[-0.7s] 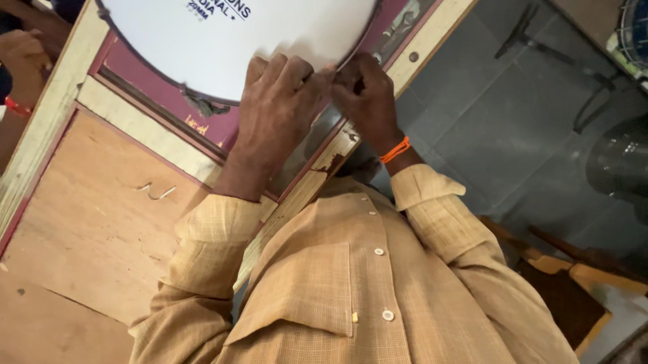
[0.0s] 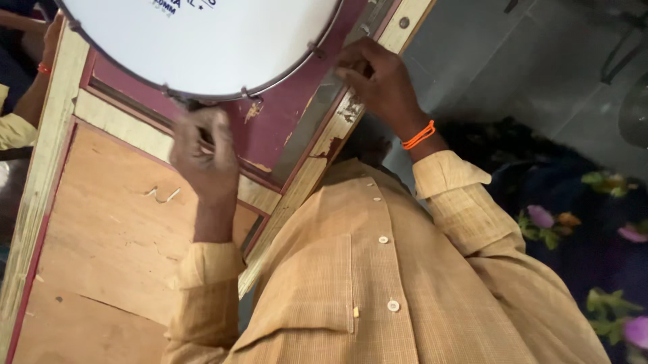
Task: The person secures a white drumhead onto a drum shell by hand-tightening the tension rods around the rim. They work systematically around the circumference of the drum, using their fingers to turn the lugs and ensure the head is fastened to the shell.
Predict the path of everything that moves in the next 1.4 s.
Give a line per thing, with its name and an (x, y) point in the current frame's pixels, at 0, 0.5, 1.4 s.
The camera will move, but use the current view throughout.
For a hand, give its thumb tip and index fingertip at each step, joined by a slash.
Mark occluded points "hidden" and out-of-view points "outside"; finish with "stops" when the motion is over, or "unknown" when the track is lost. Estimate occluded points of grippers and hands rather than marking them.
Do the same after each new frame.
left hand: (222, 111)/(221, 120) (264, 102)/(255, 104) (260, 102)/(248, 101)
right hand: (338, 73)/(341, 58) (272, 95)/(248, 86) unknown

